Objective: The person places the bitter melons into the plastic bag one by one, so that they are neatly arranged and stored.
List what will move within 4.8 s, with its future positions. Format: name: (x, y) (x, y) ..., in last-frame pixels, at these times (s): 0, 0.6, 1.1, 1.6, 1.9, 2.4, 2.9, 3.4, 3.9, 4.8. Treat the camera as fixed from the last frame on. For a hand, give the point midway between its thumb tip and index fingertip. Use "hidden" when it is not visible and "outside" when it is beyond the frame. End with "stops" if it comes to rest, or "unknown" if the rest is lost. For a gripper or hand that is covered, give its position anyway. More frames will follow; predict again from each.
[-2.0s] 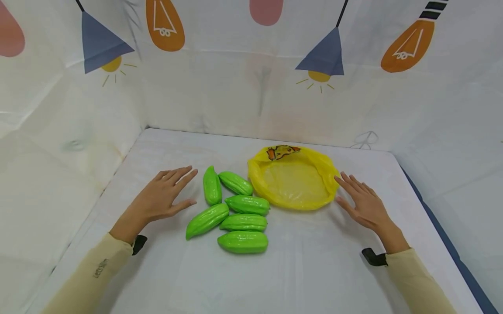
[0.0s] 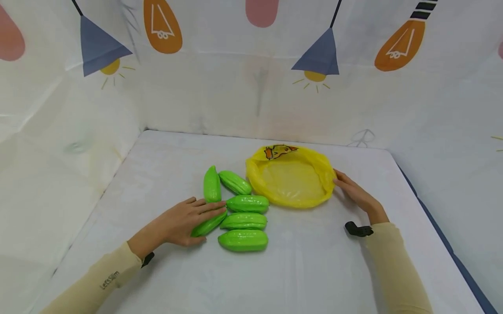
green bitter melon: (209, 224) (209, 226) (210, 227) (211, 229) (212, 229) (211, 229) (211, 230) (212, 229) (225, 207) (263, 175)
left hand: (215, 227) (209, 235) (210, 236) (210, 238) (210, 236) (210, 236) (210, 237) (212, 237) (223, 215) (266, 179)

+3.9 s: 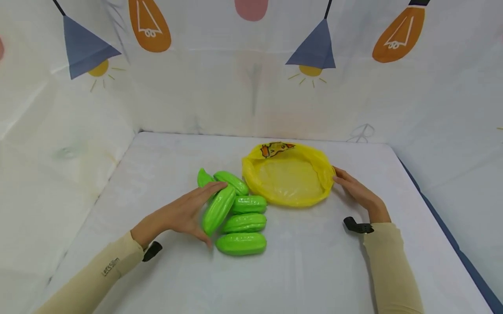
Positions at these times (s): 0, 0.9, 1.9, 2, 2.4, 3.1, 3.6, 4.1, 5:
green bitter melon: (219, 209) (258, 176) (282, 165) (283, 165) (288, 163) (299, 165) (297, 172) (296, 176) (295, 177)
left hand: (217, 217) (261, 179) (288, 167) (289, 166) (294, 164) (303, 167) (299, 174) (300, 171) (275, 152)

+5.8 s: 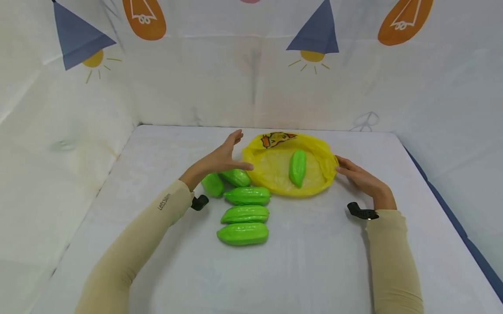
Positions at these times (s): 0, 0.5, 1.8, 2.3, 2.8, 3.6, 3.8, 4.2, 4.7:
green bitter melon: (212, 185) (212, 185) (209, 182) (210, 183) (209, 182) (231, 171) (237, 168) (252, 158) (277, 154)
left hand: (247, 147) (227, 149) (208, 175) (208, 181) (208, 179) (231, 168) (236, 165) (253, 153) (279, 150)

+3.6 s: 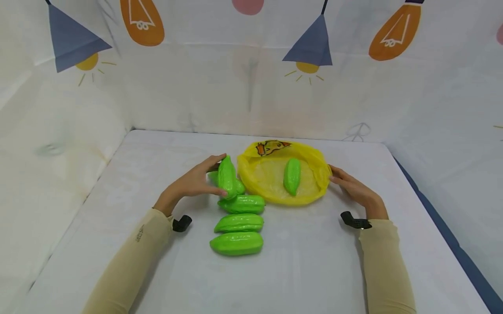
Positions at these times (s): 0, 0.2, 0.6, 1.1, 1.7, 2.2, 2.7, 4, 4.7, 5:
green bitter melon: (227, 178) (233, 175) (249, 165) (272, 161) (279, 159) (284, 170) (281, 171) (280, 180) stops
left hand: (226, 174) (232, 171) (249, 160) (274, 157) (281, 155) (289, 166) (285, 166) (284, 171) (256, 166) (236, 168)

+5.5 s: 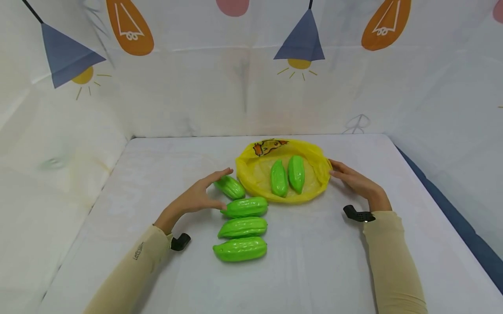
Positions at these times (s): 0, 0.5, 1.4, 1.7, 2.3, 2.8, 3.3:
green bitter melon: (229, 187) (225, 186) (200, 182) (197, 185) (192, 186) (192, 184) (202, 185)
left hand: (229, 189) (226, 191) (201, 182) (196, 184) (192, 184) (196, 183) (210, 184)

